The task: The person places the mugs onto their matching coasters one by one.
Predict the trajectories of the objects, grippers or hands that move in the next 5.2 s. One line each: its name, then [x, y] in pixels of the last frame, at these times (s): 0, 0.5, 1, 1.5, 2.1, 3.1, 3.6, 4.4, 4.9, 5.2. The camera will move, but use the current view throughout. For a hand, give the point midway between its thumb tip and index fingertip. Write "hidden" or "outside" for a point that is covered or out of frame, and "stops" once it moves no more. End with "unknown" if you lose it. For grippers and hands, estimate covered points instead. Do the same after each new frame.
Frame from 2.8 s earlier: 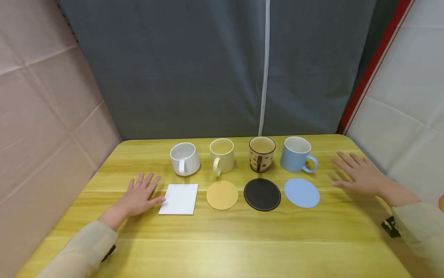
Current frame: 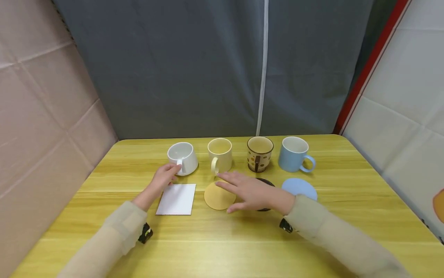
white mug: [182, 158] [182, 158] [182, 158] [182, 158] [182, 158] [181, 159] [179, 161] [173, 171] [174, 175] [175, 177]
left hand: [178, 167] [179, 167] [179, 167] [181, 168] [181, 167] [175, 166] [170, 168] [162, 181] [161, 186] [162, 188]
right hand: [221, 199] [201, 216] [193, 224] [192, 226] unknown

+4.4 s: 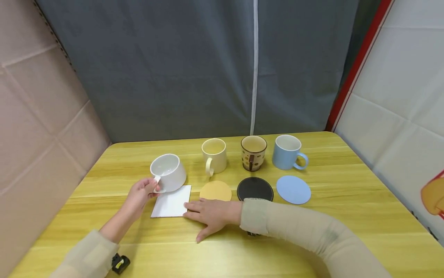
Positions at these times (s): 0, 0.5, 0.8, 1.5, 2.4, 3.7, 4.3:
white mug: [168, 173] [168, 177] [169, 179] [168, 183] [168, 190] stops
left hand: [157, 183] [156, 189] [156, 190] [154, 195] [153, 203] [142, 195] [142, 180]

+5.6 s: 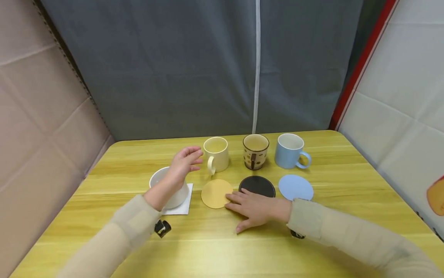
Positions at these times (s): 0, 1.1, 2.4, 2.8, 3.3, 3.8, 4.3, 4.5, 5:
pale yellow mug: [216, 154] [216, 154] [216, 154] [216, 155] [215, 156] [213, 159] [212, 162] [213, 164] [214, 169]
left hand: [200, 151] [213, 163] [213, 162] [213, 163] [211, 165] [208, 167] [207, 171] [207, 173] [206, 179]

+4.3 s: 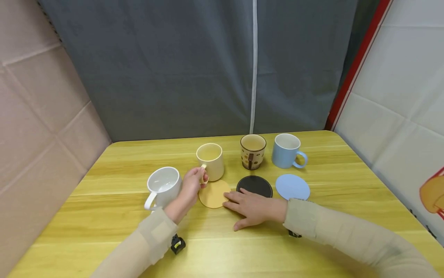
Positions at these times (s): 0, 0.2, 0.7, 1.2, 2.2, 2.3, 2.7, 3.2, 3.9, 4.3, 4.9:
pale yellow mug: [210, 162] [211, 164] [212, 169] [210, 172] [211, 178] [211, 179] stops
left hand: [205, 171] [205, 173] [204, 179] [203, 184] [205, 192] [205, 193] [206, 196] [206, 196] [207, 197] [197, 192] [195, 179]

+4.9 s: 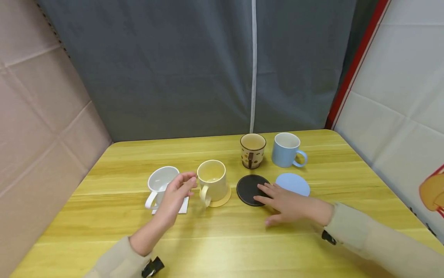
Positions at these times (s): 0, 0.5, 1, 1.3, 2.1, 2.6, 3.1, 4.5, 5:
left hand: [195, 178] [215, 163] [240, 162] [247, 166] [249, 163] [250, 159] [255, 157] [252, 163] [251, 167]
right hand: [260, 213] [265, 213] [269, 215] stops

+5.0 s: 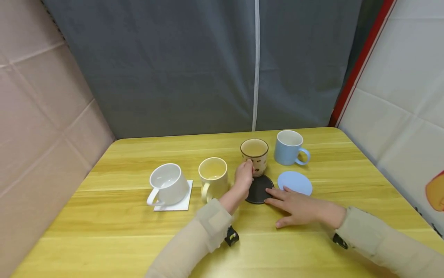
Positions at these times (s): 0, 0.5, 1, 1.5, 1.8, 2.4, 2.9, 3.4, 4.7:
brown patterned mug: [255, 158] [254, 160] [255, 163] [258, 168] [257, 169] [259, 172] stops
left hand: [253, 165] [251, 170] [250, 174] [252, 179] [252, 182] [252, 184] [254, 186] [254, 186] [244, 178]

